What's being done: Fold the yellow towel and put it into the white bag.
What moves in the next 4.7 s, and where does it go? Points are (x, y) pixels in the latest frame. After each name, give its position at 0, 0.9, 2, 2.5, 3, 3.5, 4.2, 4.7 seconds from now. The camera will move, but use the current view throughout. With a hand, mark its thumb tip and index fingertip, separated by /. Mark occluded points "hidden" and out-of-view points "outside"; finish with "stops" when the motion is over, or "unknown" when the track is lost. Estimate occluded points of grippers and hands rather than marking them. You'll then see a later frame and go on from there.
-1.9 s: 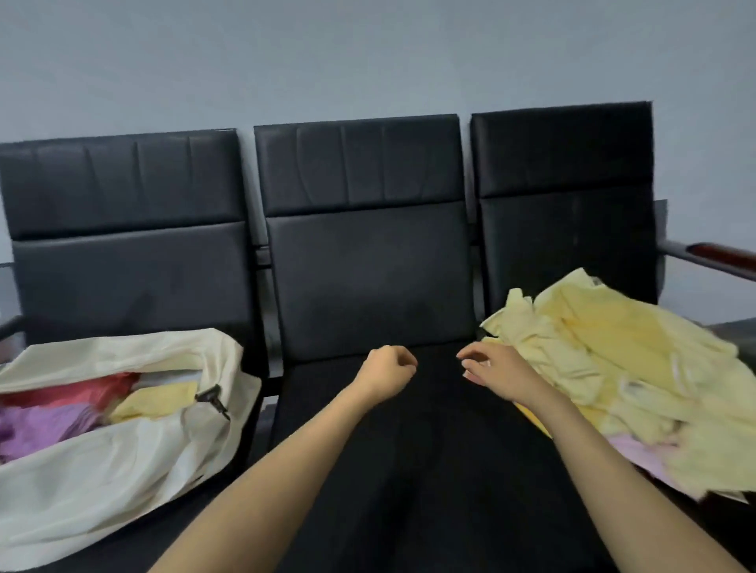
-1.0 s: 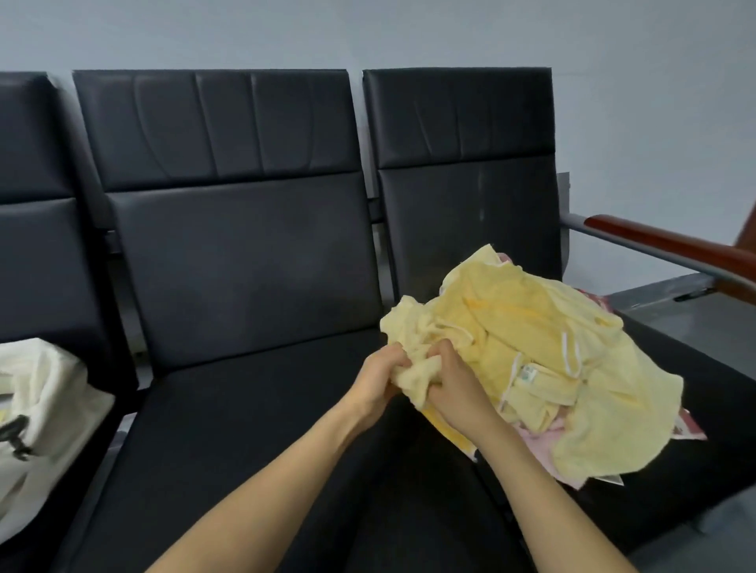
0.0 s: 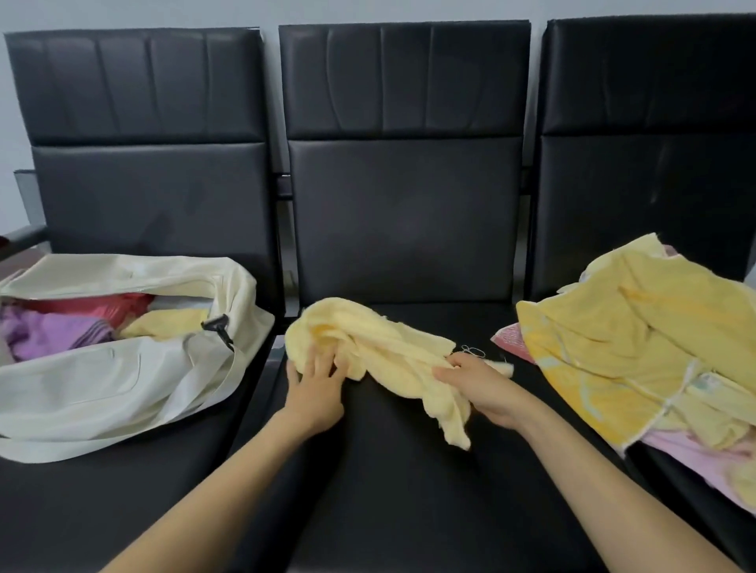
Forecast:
pale yellow towel: (384, 352) (368, 381) (370, 401) (374, 413) (398, 437) (425, 445) (417, 324) (410, 468)
left hand: (338, 388)/(345, 349) (301, 397)/(307, 405) (350, 443)/(334, 415) (350, 442)/(330, 423) (367, 468)/(347, 443) (364, 417)/(371, 391) (307, 303)/(315, 288) (348, 496)/(345, 458)
right hand: (431, 368)/(433, 371) (413, 433)/(405, 404) (401, 448)/(433, 432) (402, 453)/(417, 432) (445, 452)/(447, 424) (496, 371)/(490, 358) (516, 286)/(505, 278) (483, 480)/(469, 451)

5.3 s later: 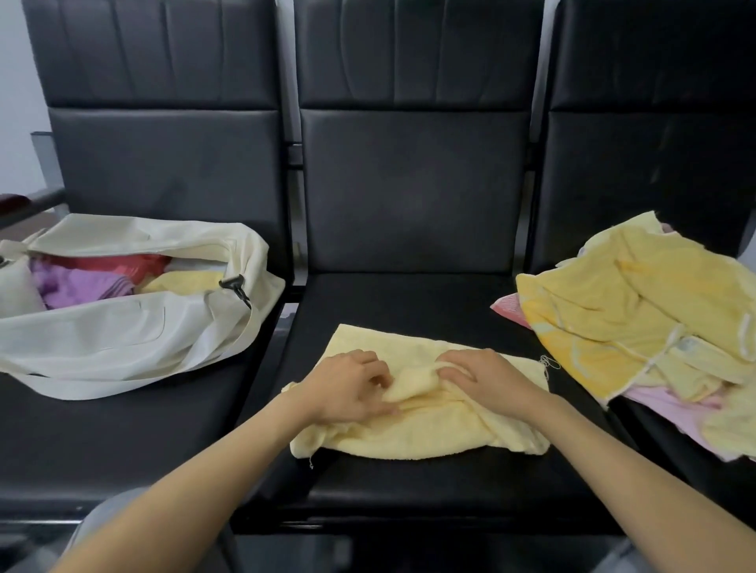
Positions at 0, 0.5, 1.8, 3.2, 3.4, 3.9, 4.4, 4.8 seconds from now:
pale yellow towel: (417, 399) (414, 399) (419, 396) (405, 395) (404, 366) (444, 245) (446, 328) (427, 211)
left hand: (397, 399)/(391, 380) (368, 359)/(357, 355) (365, 351)/(355, 361) (318, 313)/(323, 311) (296, 283)/(310, 282) (242, 139)/(263, 116) (274, 177)/(293, 163) (271, 145)/(276, 129)
right hand: (438, 369)/(430, 367) (478, 364)/(458, 353) (491, 351)/(501, 369) (517, 374)/(520, 372) (540, 311)/(542, 319) (654, 99)/(655, 104) (615, 139)/(614, 144) (581, 138)/(583, 143)

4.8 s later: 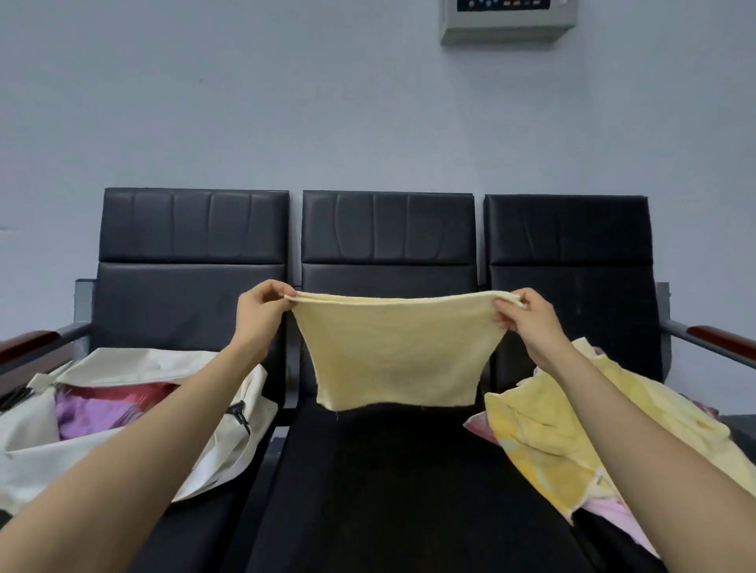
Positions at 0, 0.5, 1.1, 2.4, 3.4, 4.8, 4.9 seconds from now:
pale yellow towel: (399, 351) (414, 487) (422, 515) (414, 506) (459, 507) (435, 491) (431, 487)
left hand: (289, 306)/(295, 299) (295, 449)/(299, 426) (324, 450)/(323, 432) (372, 437)/(384, 416) (442, 491)/(434, 471) (401, 471)/(390, 437) (398, 479)/(398, 443)
right hand: (496, 302)/(499, 304) (501, 420)/(507, 421) (500, 456)/(509, 460) (417, 468)/(416, 451) (500, 483)/(507, 457) (462, 460)/(472, 426) (453, 476)/(446, 438)

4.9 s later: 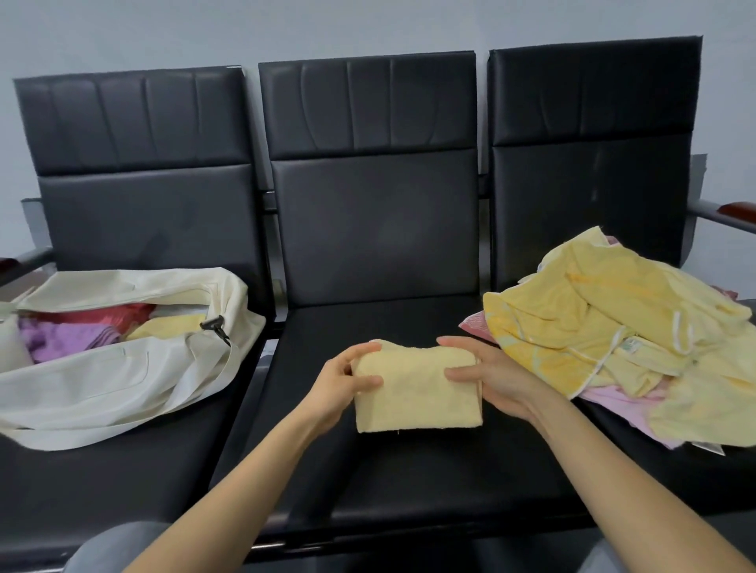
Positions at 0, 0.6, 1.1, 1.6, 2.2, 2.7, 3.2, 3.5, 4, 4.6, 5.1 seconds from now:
pale yellow towel: (418, 388) (398, 377) (382, 367) (351, 382) (189, 279) (167, 314) (188, 306) (189, 306) (191, 307) (200, 303) (193, 305)
left hand: (384, 382)/(383, 346) (359, 387)/(359, 357) (338, 356)/(336, 349) (316, 391)/(323, 376) (142, 288)/(159, 273) (133, 310)/(139, 313) (162, 303)/(170, 306) (170, 303)/(173, 296) (167, 319)/(187, 311) (199, 314)/(210, 301) (218, 308)/(225, 294)
right hand: (441, 376)/(435, 339) (425, 381)/(430, 354) (414, 354)/(411, 339) (383, 389)/(372, 380) (207, 284)/(198, 263) (193, 304)/(184, 301) (203, 294)/(203, 281) (200, 294)/(197, 284) (201, 309)/(204, 300) (216, 292)/(209, 276) (220, 274)/(226, 274)

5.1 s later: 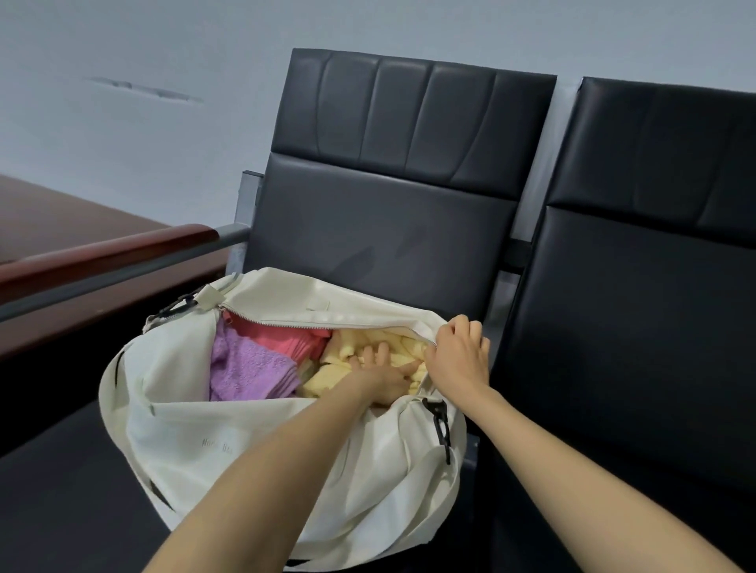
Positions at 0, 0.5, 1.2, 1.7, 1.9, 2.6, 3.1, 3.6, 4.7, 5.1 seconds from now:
bright yellow towel with white pattern: outside outside outside outside outside outside outside (563, 524) (587, 482) (568, 538)
left hand: (411, 379)/(418, 357) (358, 375)/(357, 348) (571, 463)/(583, 458) outside outside outside outside outside outside (568, 543)/(554, 515)
right hand: (436, 338)/(439, 337) (408, 370)/(410, 390) (686, 483)/(649, 455) outside outside outside outside outside outside outside

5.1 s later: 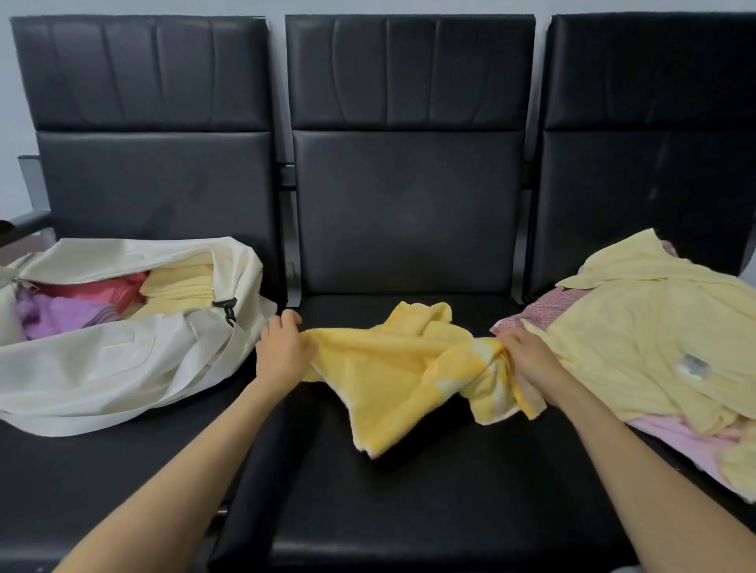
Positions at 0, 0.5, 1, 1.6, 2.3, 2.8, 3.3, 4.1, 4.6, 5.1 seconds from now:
bright yellow towel with white pattern: (408, 369) (402, 372) (404, 387) (397, 397) (405, 409) (418, 331) (423, 331) (418, 352) (417, 398) (410, 402)
left hand: (305, 340)/(300, 330) (414, 416)/(404, 412) (412, 385)/(396, 392) (383, 445)/(367, 408) (382, 452)/(356, 414) (354, 347)/(347, 322) (308, 322)/(318, 296) (343, 385)/(348, 351) (353, 402)/(353, 394) (349, 382)/(352, 370)
right hand: (496, 339)/(487, 345) (453, 424)/(441, 381) (458, 394)/(452, 398) (428, 429)/(429, 417) (427, 445)/(441, 428) (491, 321)/(485, 322) (536, 321)/(531, 277) (493, 378)/(497, 368) (478, 404)/(470, 377) (453, 413)/(451, 399)

